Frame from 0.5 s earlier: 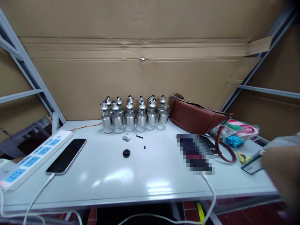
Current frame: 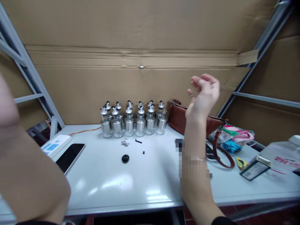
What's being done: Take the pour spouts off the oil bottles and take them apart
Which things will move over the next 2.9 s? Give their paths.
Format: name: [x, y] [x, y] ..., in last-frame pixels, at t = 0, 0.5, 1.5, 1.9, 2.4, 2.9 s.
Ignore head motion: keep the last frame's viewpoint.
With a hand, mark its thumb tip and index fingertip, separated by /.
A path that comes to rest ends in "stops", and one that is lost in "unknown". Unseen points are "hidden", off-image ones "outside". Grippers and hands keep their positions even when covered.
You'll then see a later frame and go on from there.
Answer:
glass oil bottle with steel sleeve: [150, 124] [150, 124] [145, 135] [131, 152] [126, 140] [147, 126]
silver pour spout with black stopper: [151, 109] [151, 109] [147, 113] [145, 118] [152, 109] [157, 109]
black spout lever: [152, 105] [151, 105] [150, 106] [147, 110] hidden hidden
right hand: [203, 81]/[202, 74] [151, 106]/[151, 107] [141, 99]/[150, 109] [134, 103]/[149, 112] [136, 110]/[140, 111] [147, 113]/[152, 115]

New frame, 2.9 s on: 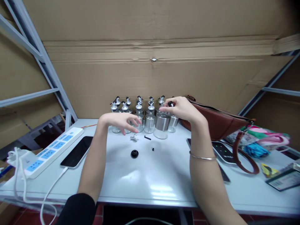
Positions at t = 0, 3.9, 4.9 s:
silver pour spout with black stopper: [171, 104] [154, 180] [146, 117]
left hand: [138, 133]/[144, 125] [202, 138]/[198, 142] [158, 119]/[147, 115]

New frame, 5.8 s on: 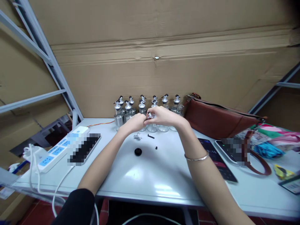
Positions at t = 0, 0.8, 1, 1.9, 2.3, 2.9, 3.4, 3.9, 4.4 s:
silver pour spout with black stopper: [150, 116] [153, 130] [152, 130] [153, 132] [152, 131] [156, 125] [155, 125] [154, 126] [153, 127]
left hand: [147, 122]/[143, 127] [146, 136]/[150, 132] [145, 135]/[149, 135] [148, 136]/[150, 137] [148, 136]/[149, 136] [149, 134]/[150, 136] [149, 134]/[148, 136] [151, 134]/[152, 135] [151, 131]/[152, 130]
right hand: [145, 121]/[149, 120] [158, 136]/[159, 136] [158, 136]/[158, 136] [154, 141]/[154, 138] [154, 141]/[155, 138] [157, 134]/[157, 132] [155, 133]/[156, 132] [155, 135]/[155, 133] [154, 136]/[154, 135]

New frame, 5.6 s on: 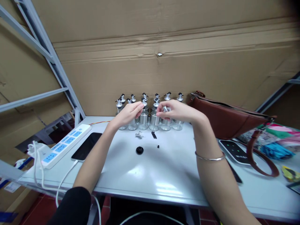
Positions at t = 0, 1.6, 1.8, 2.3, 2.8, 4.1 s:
silver pour spout with black stopper: [165, 109] [154, 134] [154, 135] [154, 137] [153, 127] [148, 108]
left hand: [146, 105]/[141, 115] [147, 116]/[143, 120] [146, 116]/[143, 120] [146, 116]/[143, 120] [151, 127]/[152, 125] [147, 112]/[146, 115]
right hand: [156, 117]/[159, 117] [158, 149]/[157, 144] [157, 149]/[157, 145] [158, 152]/[156, 146] [151, 137]/[152, 130] [149, 103]/[151, 107]

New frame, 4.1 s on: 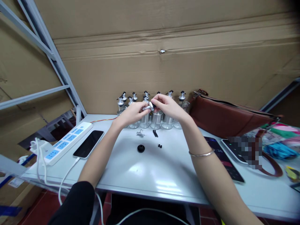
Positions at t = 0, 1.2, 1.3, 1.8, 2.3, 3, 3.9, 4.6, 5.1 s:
silver pour spout with black stopper: [150, 106] [149, 102] [149, 102] [150, 106] [150, 109] [148, 110] [144, 112] [147, 109] [144, 116]
left hand: [149, 110]/[148, 113] [153, 105]/[152, 97] [154, 105]/[153, 97] [154, 108]/[151, 103] [153, 112]/[151, 103] [150, 112]/[152, 107] [146, 122]/[145, 118] [150, 113]/[152, 114] [153, 128]/[147, 126]
right hand: [150, 101]/[153, 105] [150, 92]/[155, 103] [151, 91]/[157, 103] [152, 96]/[152, 106] [151, 99]/[150, 110] [148, 99]/[147, 110] [142, 105]/[146, 115] [146, 100]/[150, 114] [143, 107]/[152, 118]

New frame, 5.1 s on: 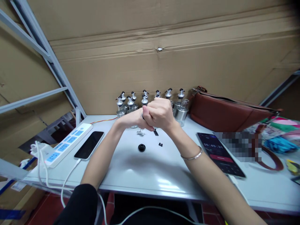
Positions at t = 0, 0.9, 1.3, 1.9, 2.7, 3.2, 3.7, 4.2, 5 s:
silver pour spout with black stopper: [143, 115] [145, 110] [141, 118] [144, 103] [140, 104] [137, 104] [138, 105] [138, 103] [138, 103]
left hand: [153, 127]/[146, 125] [150, 115]/[146, 116] [151, 133]/[145, 132] [148, 107]/[146, 98] [148, 112]/[141, 102] [143, 109]/[137, 104] [142, 106]/[136, 105] [143, 103]/[137, 103] [145, 110]/[139, 101]
right hand: [142, 106]/[151, 117] [149, 102]/[152, 114] [141, 113]/[152, 122] [143, 100]/[150, 104] [143, 106]/[147, 104] [140, 109]/[145, 107] [142, 110]/[146, 111] [143, 107]/[144, 106] [143, 106]/[144, 105]

